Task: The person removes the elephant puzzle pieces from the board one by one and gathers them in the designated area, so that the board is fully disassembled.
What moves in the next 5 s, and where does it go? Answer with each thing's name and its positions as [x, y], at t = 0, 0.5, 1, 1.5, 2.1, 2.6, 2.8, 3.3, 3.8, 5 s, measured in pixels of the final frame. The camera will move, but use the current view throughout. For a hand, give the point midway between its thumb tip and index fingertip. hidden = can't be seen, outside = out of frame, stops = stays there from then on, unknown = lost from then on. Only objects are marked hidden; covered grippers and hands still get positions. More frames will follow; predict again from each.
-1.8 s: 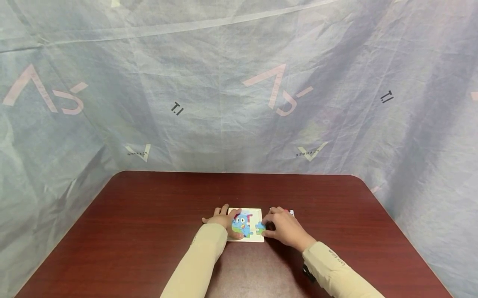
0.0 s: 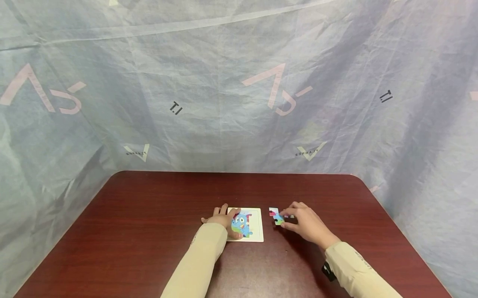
blue and green corner puzzle piece: [279, 219] [286, 218] [295, 216] [301, 214] stops
right hand: [283, 221] [290, 219] [299, 218] [305, 216] [306, 215] [306, 216] [306, 216] [301, 216] [292, 216] [275, 217]

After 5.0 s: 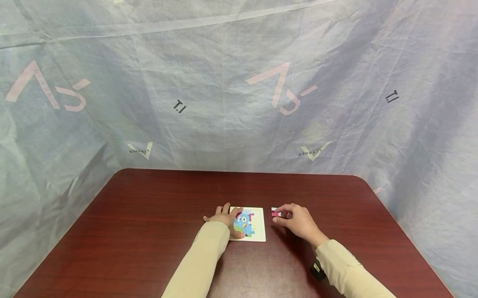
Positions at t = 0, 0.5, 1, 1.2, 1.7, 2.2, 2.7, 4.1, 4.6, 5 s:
right hand: [277, 217] [269, 218] [265, 219] [263, 219] [260, 220] [257, 219] [254, 219] stops

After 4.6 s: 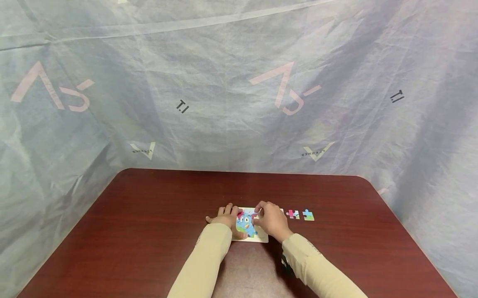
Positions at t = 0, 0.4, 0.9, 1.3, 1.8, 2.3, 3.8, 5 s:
pale blue and pink puzzle piece: [250, 213] [251, 212] [255, 213] [257, 217] [256, 218] [258, 216] [278, 223] [280, 227]
right hand: [257, 218] [258, 216] [263, 217] [264, 219] [262, 222] [263, 218] [283, 225] [284, 225]

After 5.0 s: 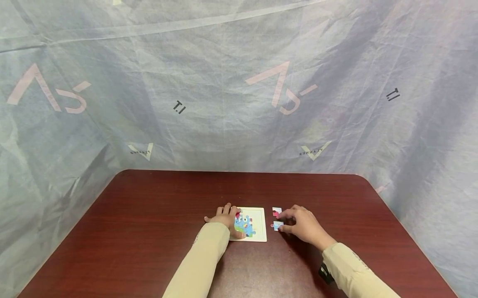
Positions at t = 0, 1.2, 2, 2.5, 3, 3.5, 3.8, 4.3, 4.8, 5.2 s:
right hand: [282, 224] [263, 218] [253, 222] [253, 224] [252, 225] [253, 224] [253, 224] [254, 224] [256, 223] [259, 223]

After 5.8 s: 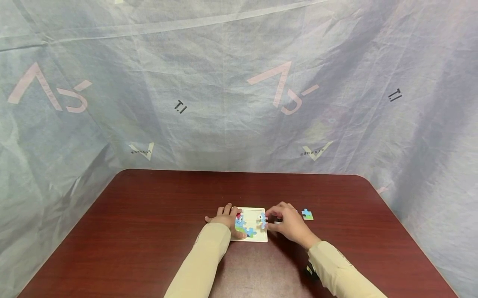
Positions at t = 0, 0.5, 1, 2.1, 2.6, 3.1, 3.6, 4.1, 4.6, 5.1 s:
elephant eye puzzle piece: [262, 221] [270, 221] [278, 220] [296, 227] stops
right hand: [268, 222] [277, 222] [285, 222] [300, 229] [301, 231] [298, 225] [288, 224] [277, 221] [268, 224] [260, 228]

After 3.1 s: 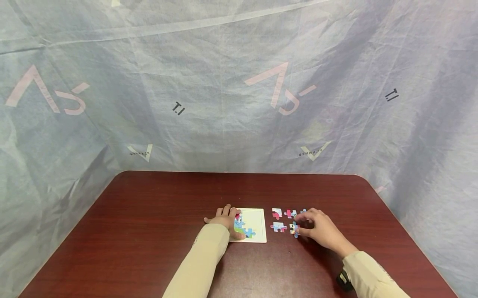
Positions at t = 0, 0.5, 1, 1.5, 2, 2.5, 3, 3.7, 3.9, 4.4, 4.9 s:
right hand: [297, 226] [287, 224] [276, 222] [267, 225] [259, 228] [253, 234] stops

